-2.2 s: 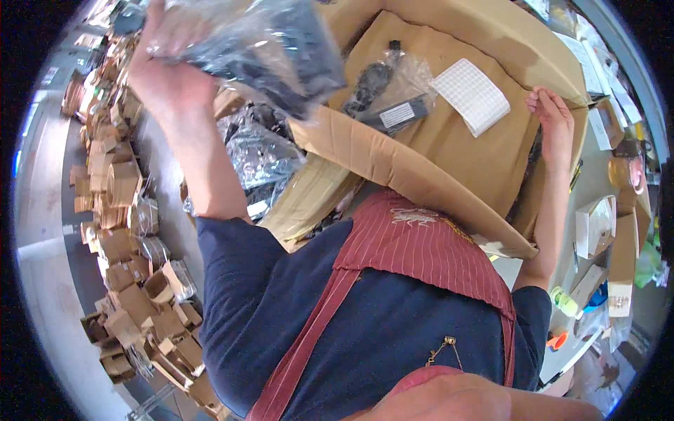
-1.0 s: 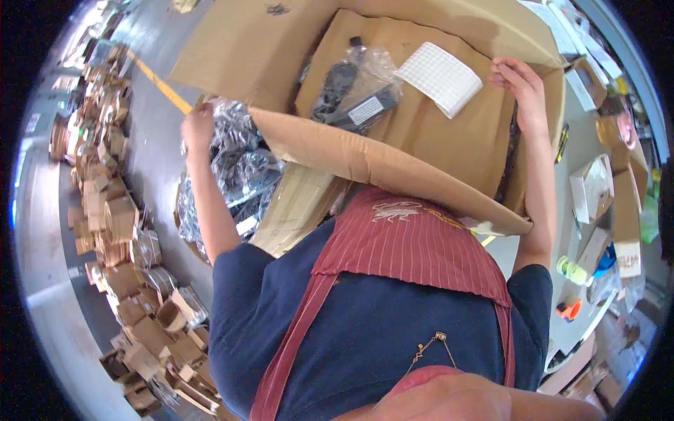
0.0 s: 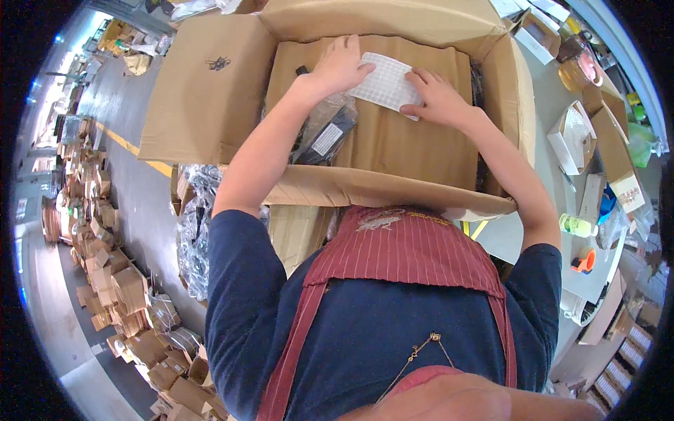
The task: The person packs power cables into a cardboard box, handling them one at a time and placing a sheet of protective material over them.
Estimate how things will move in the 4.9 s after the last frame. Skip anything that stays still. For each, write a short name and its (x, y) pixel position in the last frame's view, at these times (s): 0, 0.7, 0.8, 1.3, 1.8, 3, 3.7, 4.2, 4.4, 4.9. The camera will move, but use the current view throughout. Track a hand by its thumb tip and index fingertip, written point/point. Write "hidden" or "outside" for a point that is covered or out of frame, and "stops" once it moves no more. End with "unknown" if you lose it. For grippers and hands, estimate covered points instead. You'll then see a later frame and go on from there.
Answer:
bagged black power adapter with cable and plug: (324, 126) (324, 126) (324, 126) (324, 126) (317, 124) (325, 101) (337, 119) (342, 119) (342, 121) (352, 121)
white sticker sheet: (385, 83) (397, 68) (397, 67) (395, 68) (396, 69) (401, 69) (404, 53) stops
left hand: (373, 60)/(355, 32) (349, 83)/(342, 62) (344, 79)/(336, 62) (328, 80)/(337, 74) (322, 88)/(326, 88) (365, 41)/(366, 51) (395, 48)/(403, 61) (394, 63)/(396, 66) (369, 86)/(376, 72) (377, 99)/(394, 77)
right hand: (406, 106)/(411, 75) (425, 85)/(418, 73) (424, 86)/(417, 74) (424, 85)/(419, 81) (425, 85)/(420, 81) (425, 76)/(420, 74) (402, 94)/(389, 76) (390, 91)/(385, 107) (402, 76)/(396, 99) (413, 67)/(401, 90)

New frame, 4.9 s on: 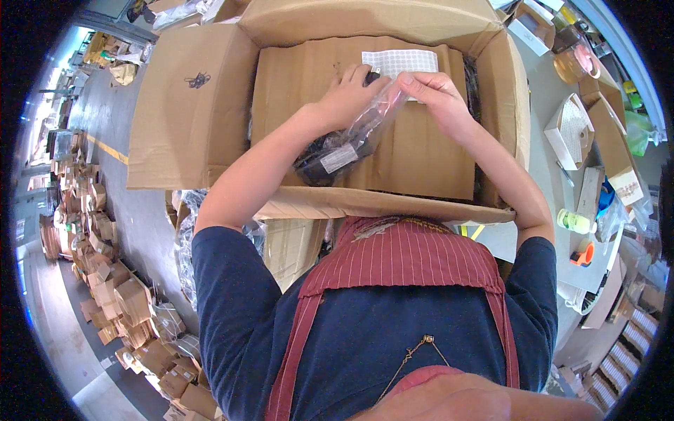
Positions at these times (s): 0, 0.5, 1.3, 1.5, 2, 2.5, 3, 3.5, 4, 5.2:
bagged black power adapter with cable and plug: (342, 142) (345, 142) (368, 139) (366, 138) (366, 136) (378, 137) (397, 124) (389, 126) (390, 132) (390, 127)
left hand: (368, 105)/(385, 80) (357, 98)/(362, 88) (370, 81)/(375, 75) (368, 80)/(373, 75) (366, 80)/(373, 75) (364, 73)/(372, 72) (359, 60)/(366, 60) (363, 64)/(371, 61) (371, 64)/(379, 57) (367, 54)/(372, 45)
right hand: (406, 77)/(393, 101) (409, 88)/(412, 118) (406, 78)/(404, 99) (405, 99)/(399, 118) (408, 112)/(415, 125) (405, 113)/(417, 131) (463, 66)/(460, 84) (411, 74)/(410, 96) (395, 115)/(416, 127) (401, 87)/(394, 104)

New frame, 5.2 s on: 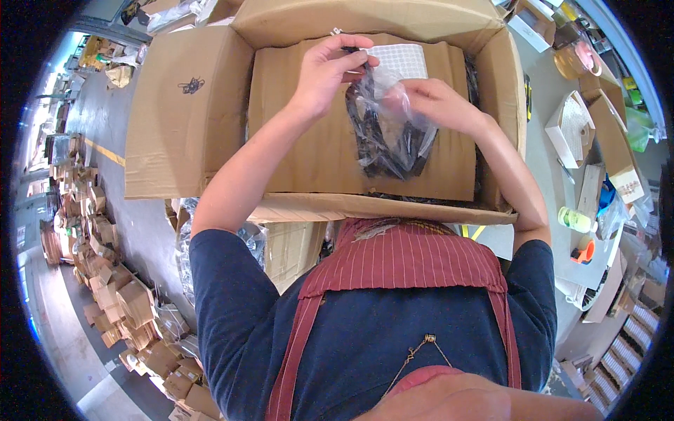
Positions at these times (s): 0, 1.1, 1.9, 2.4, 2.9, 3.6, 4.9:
bagged black power adapter with cable and plug: (390, 128) (387, 116) (400, 131) (400, 139) (401, 152) (384, 127) (391, 127)
left hand: (365, 54)/(370, 45) (344, 34)/(347, 28) (388, 71)/(394, 59) (404, 87)/(411, 77) (413, 111)/(420, 109) (380, 60)/(384, 57) (377, 65)/(382, 63)
right hand: (401, 88)/(394, 105) (392, 121)/(386, 126) (398, 83)/(389, 90) (426, 47)/(390, 77) (396, 101)/(390, 99) (386, 110)/(385, 112) (400, 103)/(397, 99)

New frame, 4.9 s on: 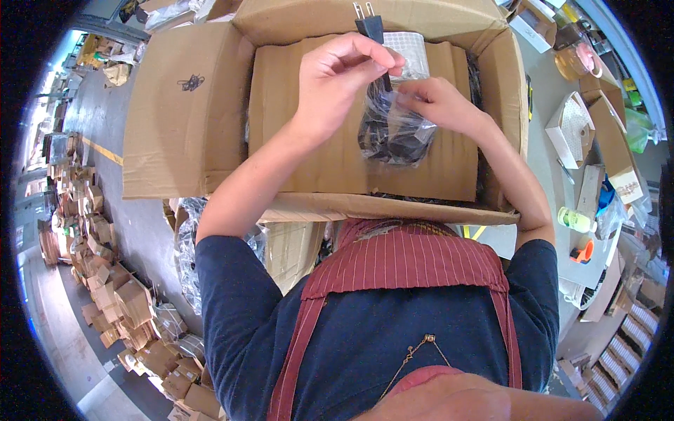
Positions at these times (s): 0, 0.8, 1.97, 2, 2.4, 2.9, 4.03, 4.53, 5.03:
bagged black power adapter with cable and plug: (395, 126) (399, 135) (400, 141) (401, 141) (400, 142) (398, 144) stops
white sticker sheet: (403, 55) (403, 55) (403, 55) (403, 55) (403, 55) (392, 55) (393, 43) (365, 63) (365, 63)
left hand: (383, 63)/(389, 62) (396, 78)/(375, 70) (402, 86)/(402, 68) (403, 88)/(405, 69) (398, 89)/(412, 85) (395, 81)/(395, 85) (393, 83)/(391, 83) stops
right hand: (404, 103)/(401, 99) (417, 97)/(387, 99) (438, 51)/(426, 43) (435, 54)/(423, 45) (421, 79)/(402, 56) (418, 74)/(426, 46) (425, 65)/(423, 48) (429, 58)/(429, 43) (405, 95)/(409, 69)

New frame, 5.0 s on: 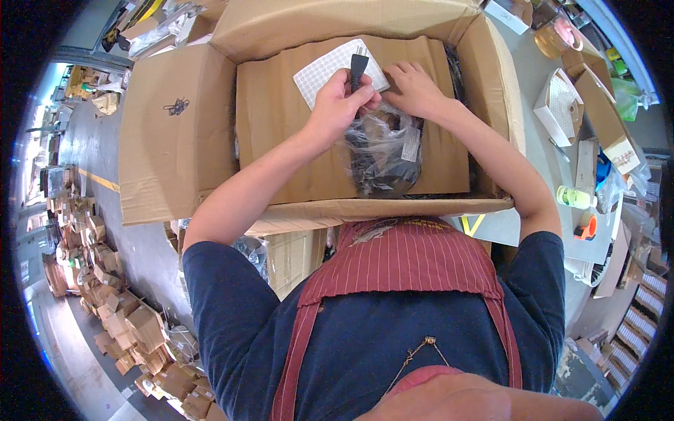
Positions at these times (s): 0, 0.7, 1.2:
right hand: (387, 95)/(388, 68) (377, 91)/(371, 71) (370, 111)/(364, 94)

